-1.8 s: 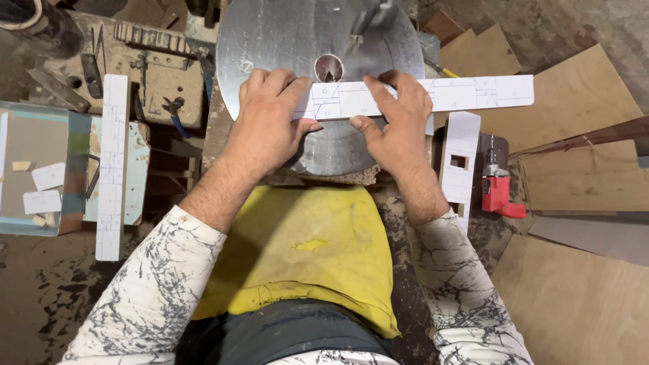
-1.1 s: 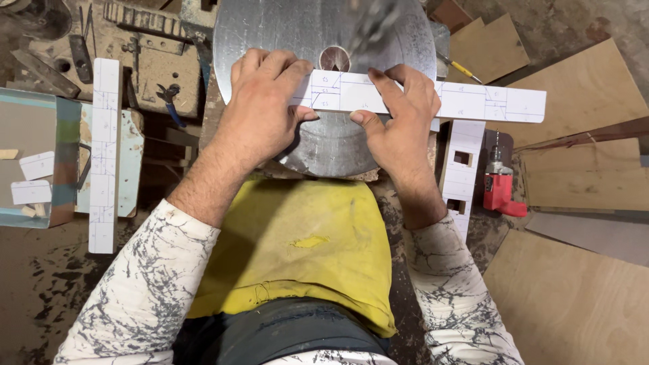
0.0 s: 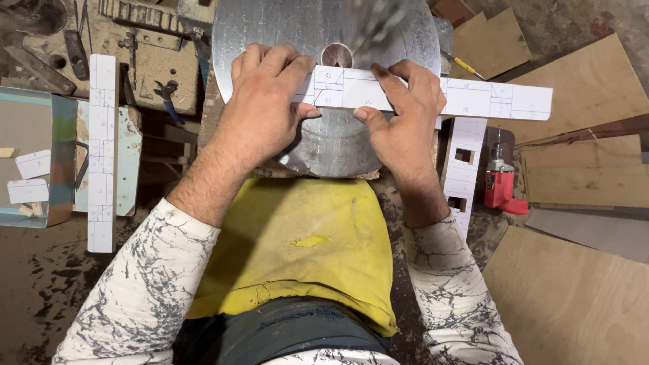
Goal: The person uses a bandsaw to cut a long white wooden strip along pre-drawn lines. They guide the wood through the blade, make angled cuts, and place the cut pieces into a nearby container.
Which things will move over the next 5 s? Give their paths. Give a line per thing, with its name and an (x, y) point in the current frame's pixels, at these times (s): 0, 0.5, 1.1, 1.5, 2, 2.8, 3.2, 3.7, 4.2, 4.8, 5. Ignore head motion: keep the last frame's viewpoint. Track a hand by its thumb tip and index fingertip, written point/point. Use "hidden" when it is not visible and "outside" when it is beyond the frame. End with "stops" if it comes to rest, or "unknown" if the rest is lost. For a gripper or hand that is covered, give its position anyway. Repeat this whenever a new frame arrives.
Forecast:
long white marked wooden strip: (416, 94) (414, 96) (413, 90) (415, 89) (416, 76) (400, 48) (398, 38) (401, 33) (397, 33) (394, 28) (382, 25)
left hand: (319, 114)/(313, 62) (318, 113)/(313, 63) (316, 110)/(312, 59) (310, 106)/(311, 58) (305, 113)/(309, 62) (319, 121)/(310, 68) (321, 119)/(310, 69) (324, 119)/(312, 68) (325, 115)/(312, 66) (325, 116)/(312, 66) (316, 136)/(313, 72)
right hand: (356, 113)/(373, 70) (356, 113)/(372, 72) (357, 110)/(373, 67) (357, 108)/(372, 66) (362, 104)/(373, 61) (366, 93)/(369, 53) (368, 89)/(366, 47) (371, 82)/(372, 41) (373, 81)/(373, 47) (325, 103)/(378, 43) (330, 104)/(374, 43)

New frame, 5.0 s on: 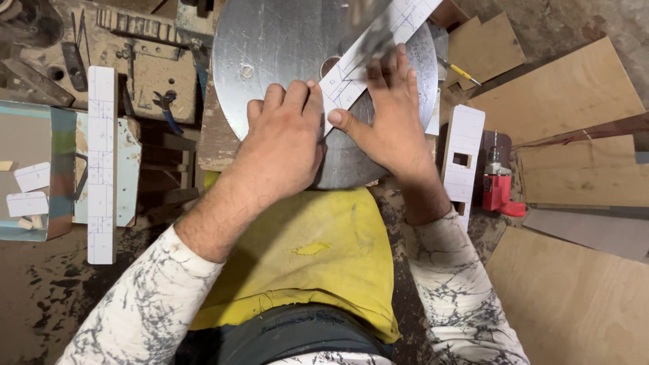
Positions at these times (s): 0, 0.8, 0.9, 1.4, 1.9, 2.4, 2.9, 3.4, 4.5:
long white marked wooden strip: (379, 39) (336, 31) (339, 35) (337, 25) (333, 23) stops
left hand: (316, 148)/(311, 87) (356, 156)/(323, 93) (357, 154)/(323, 91) (355, 152)/(325, 89) (357, 153)/(324, 89) (353, 151)/(321, 87) (354, 149)/(321, 85) (354, 144)/(319, 82) (343, 152)/(313, 93)
right hand: (329, 116)/(371, 55) (351, 117)/(347, 36) (350, 117)/(347, 34) (349, 114)/(344, 36) (345, 114)/(342, 34) (348, 112)/(339, 52) (348, 106)/(346, 60) (344, 101)/(331, 21) (342, 117)/(339, 39)

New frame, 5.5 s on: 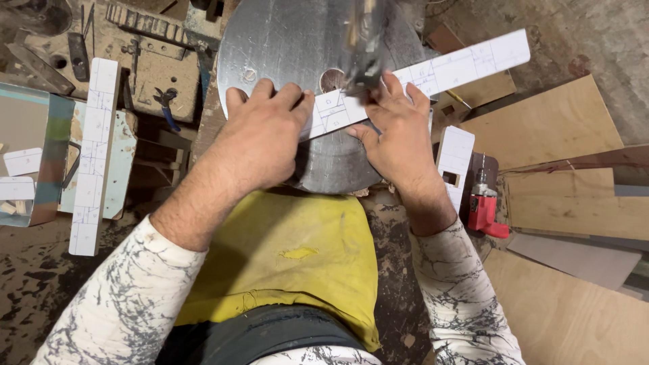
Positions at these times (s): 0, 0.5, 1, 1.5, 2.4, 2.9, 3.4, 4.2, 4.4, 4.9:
long white marked wooden strip: (401, 86) (391, 129) (389, 139) (391, 135) (400, 135) (402, 128) (401, 124) (401, 118) (401, 117) (406, 112)
left hand: (273, 149)/(302, 97) (281, 139)/(298, 90) (286, 142)/(305, 104) (295, 148)/(301, 98) (306, 138)/(317, 95) (310, 131)/(317, 91) (310, 129)/(318, 89) (310, 128)/(315, 85) stops
right hand: (348, 130)/(361, 100) (353, 149)/(355, 122) (457, 156)/(465, 143) (336, 159)/(360, 113) (334, 142)/(348, 104) (336, 134)/(350, 97) (336, 131)/(348, 97) (337, 130)/(345, 93) stops

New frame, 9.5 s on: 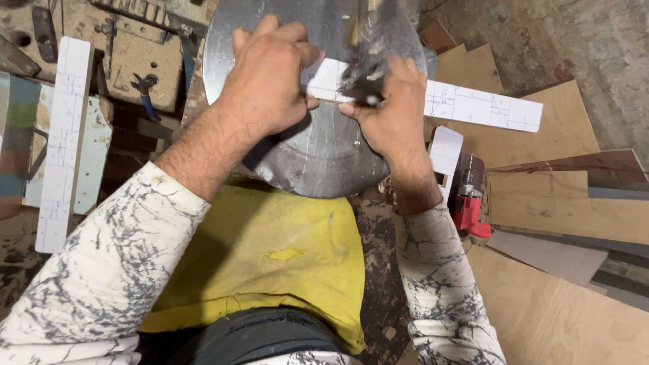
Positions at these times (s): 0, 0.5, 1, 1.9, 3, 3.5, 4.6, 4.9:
long white marked wooden strip: (408, 95) (411, 90) (414, 74) (403, 30) (376, 12) (374, 17) (447, 136) (448, 141)
left hand: (313, 103)/(317, 65) (313, 112)/(319, 64) (317, 111)/(316, 64) (328, 105)/(316, 57) (331, 93)/(311, 50) (325, 96)/(306, 48) (225, 179)/(200, 146) (315, 167)/(313, 144)
right hand: (340, 109)/(357, 73) (339, 102)/(355, 66) (336, 104)/(353, 66) (345, 80)/(346, 38) (340, 59)/(331, 23) (350, 61)/(342, 34) (356, 174)/(356, 136) (351, 175)/(353, 135)

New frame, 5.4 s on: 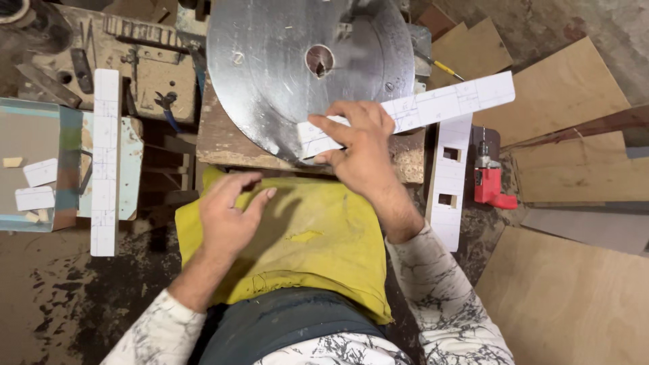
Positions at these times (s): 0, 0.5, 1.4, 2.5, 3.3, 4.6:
long white marked wooden strip: (408, 113) (394, 127) (397, 69) (358, 33) (361, 36) (378, 36)
left hand: (277, 189)/(263, 170) (304, 154)/(300, 113) (322, 137)/(315, 110) (339, 118)/(323, 92) (337, 115)/(323, 88) (332, 114)/(320, 84)
right hand: (315, 157)/(311, 119) (315, 154)/(319, 102) (351, 114)/(340, 81) (359, 75)/(346, 49) (362, 77)/(351, 46) (362, 86)/(352, 51)

